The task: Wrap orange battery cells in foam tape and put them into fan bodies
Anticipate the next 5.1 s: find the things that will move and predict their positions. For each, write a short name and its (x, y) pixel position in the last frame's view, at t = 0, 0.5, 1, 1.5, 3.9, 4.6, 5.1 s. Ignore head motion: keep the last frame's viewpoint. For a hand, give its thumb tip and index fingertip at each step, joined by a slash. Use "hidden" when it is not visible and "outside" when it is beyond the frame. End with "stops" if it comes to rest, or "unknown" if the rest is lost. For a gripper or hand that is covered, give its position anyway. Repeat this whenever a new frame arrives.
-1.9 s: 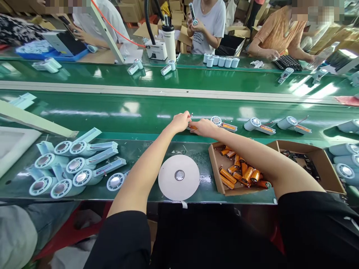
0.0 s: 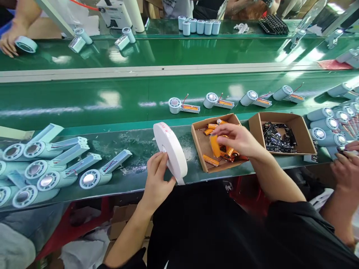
white foam tape roll: (170, 150) (173, 151) (169, 151) (183, 175) (174, 164) (147, 151) (95, 151)
light blue fan body: (103, 173) (103, 173) (103, 173) (103, 173) (162, 110) (189, 105) (189, 105)
orange battery cell: (215, 145) (211, 142) (203, 150) (256, 120) (175, 111) (181, 103) (181, 103)
left hand: (173, 170)/(169, 153) (165, 171)/(176, 156) (163, 171)/(175, 157) (184, 187)/(188, 171) (164, 102)/(162, 100) (153, 175)/(141, 155) (144, 163)/(124, 151)
right hand: (213, 141)/(210, 136) (212, 150)/(205, 136) (202, 156)/(197, 144) (254, 120)/(241, 113) (167, 113)/(164, 113) (170, 137)/(167, 136) (192, 193)/(198, 186)

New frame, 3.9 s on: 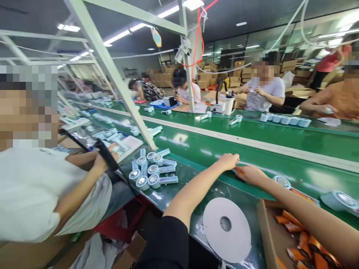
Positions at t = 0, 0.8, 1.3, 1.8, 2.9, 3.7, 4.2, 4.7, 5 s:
white foam tape roll: (227, 228) (211, 195) (189, 175) (228, 208) (233, 202) (241, 219) (215, 212) stops
light blue fan body: (236, 168) (274, 175) stops
light blue fan body: (160, 180) (160, 180) (160, 180) (160, 180) (160, 180) (160, 180) (160, 180) (205, 168) (241, 168)
orange battery cell: (240, 171) (285, 176) stops
orange battery cell: hidden hidden hidden hidden (289, 230) (309, 231) (282, 197) (265, 176) (258, 167)
left hand: (239, 162)/(236, 160) (213, 223)/(214, 196) (214, 205)/(203, 185) (229, 233)/(234, 210) (219, 215)/(246, 222) (244, 251)/(253, 236) (182, 192)/(183, 186) (201, 169)/(204, 171) (236, 166)/(237, 169)
right hand: (237, 171)/(233, 170) (250, 198)/(240, 193) outside (280, 253)/(278, 247) (282, 236)/(277, 219) (310, 229)/(305, 212) unknown

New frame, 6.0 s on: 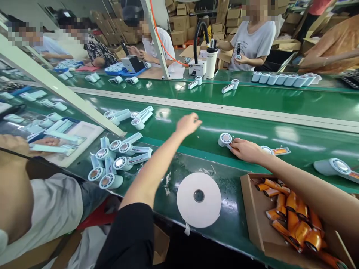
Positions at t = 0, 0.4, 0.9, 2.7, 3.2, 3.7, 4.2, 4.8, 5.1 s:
white foam tape roll: (199, 200) (199, 200) (199, 200) (199, 200) (210, 204) (222, 208) (234, 213) (216, 223) (206, 212)
light blue fan body: (229, 142) (232, 143) (235, 144) (251, 145) (279, 154) stops
light blue fan body: (140, 114) (140, 114) (149, 108) (189, 151) stops
light blue fan body: (141, 122) (141, 122) (150, 115) (183, 160) (182, 156) stops
orange battery cell: hidden hidden hidden (258, 150) (288, 162) stops
orange battery cell: hidden hidden hidden hidden hidden hidden hidden (305, 226) (257, 230)
left hand: (199, 121)/(195, 119) (147, 124)/(137, 110) (153, 120)/(149, 113) (185, 183)/(199, 171) (202, 223)/(216, 211) unknown
right hand: (231, 148)/(230, 149) (233, 148)/(233, 151) (238, 149)/(238, 154) (255, 153)/(253, 151) outside/(240, 242) (342, 247)/(318, 225) (325, 195)/(302, 184) (315, 216)/(287, 196) (263, 239)/(246, 208)

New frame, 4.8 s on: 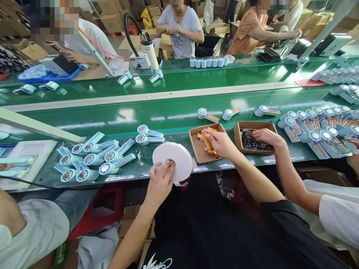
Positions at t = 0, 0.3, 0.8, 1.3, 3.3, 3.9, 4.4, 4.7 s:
white foam tape roll: (172, 162) (164, 159) (168, 163) (169, 158) (173, 160) stops
light blue fan body: (148, 131) (148, 131) (148, 131) (148, 131) hidden (176, 118) stops
orange battery cell: (205, 140) (166, 149) (172, 152) (180, 143) (175, 104) (178, 112) (177, 116) hidden
left hand: (167, 175)/(174, 163) (155, 171)/(167, 162) (162, 174)/(172, 165) (172, 174)/(174, 161) unknown
right hand: (205, 132)/(199, 131) (182, 149)/(178, 143) (183, 156)/(183, 146) (192, 145)/(197, 141) (181, 112)/(181, 109) (182, 117)/(179, 114) (181, 122)/(180, 118) (180, 121)/(183, 121)

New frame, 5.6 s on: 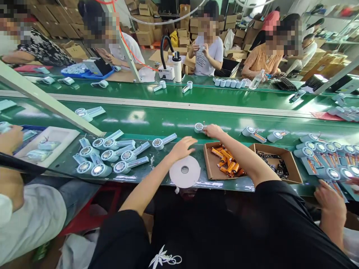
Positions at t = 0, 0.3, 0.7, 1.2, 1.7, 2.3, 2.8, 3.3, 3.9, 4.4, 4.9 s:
white foam tape roll: (185, 171) (185, 175) (173, 166) (178, 161) (186, 172) (194, 185) (182, 167) (182, 167) (182, 167) (182, 167) (184, 158)
light blue fan body: (201, 129) (217, 127) stops
light blue fan body: (163, 142) (163, 142) (163, 142) (163, 142) (163, 142) (163, 142) (161, 142) (185, 132) (187, 133) (195, 132) (195, 132)
orange battery cell: hidden hidden hidden (218, 152) (212, 162) (227, 151) (219, 151) (194, 125) (192, 132) (202, 133) (202, 133)
left hand: (192, 150)/(197, 142) (171, 187)/(184, 174) (174, 182)/(176, 169) (177, 176)/(179, 166) (175, 183)/(189, 175) (185, 193)/(196, 186) (165, 146)/(165, 144) (184, 134)/(185, 134) (191, 130)/(188, 128) (188, 133)/(187, 129) (179, 173)/(184, 161)
right hand: (206, 132)/(204, 133) (207, 136)/(205, 133) (201, 181)/(198, 171) (214, 150)/(214, 148) (204, 171)/(205, 164) (227, 150)/(227, 148) (223, 155)/(232, 154) (193, 130)/(193, 125) (191, 136)/(191, 131) (200, 135)/(197, 130) (210, 185)/(206, 172)

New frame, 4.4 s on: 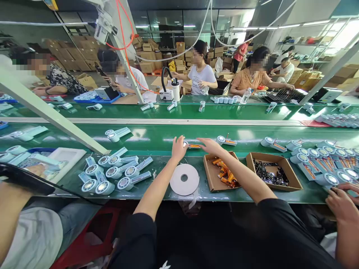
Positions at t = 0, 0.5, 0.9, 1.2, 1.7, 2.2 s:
white foam tape roll: (184, 179) (186, 169) (172, 169) (188, 170) (189, 174) (195, 185)
orange battery cell: hidden hidden hidden (218, 162) (211, 171) (249, 146)
left hand: (189, 146)/(188, 142) (182, 185)/(187, 172) (182, 174)/(175, 161) (184, 183)/(190, 171) (182, 185)/(192, 177) (192, 203)/(197, 187)
right hand: (200, 147)/(197, 142) (212, 194)/(208, 182) (209, 181)/(209, 179) (219, 162)/(217, 161) (208, 175)/(207, 165) (242, 147)/(247, 143)

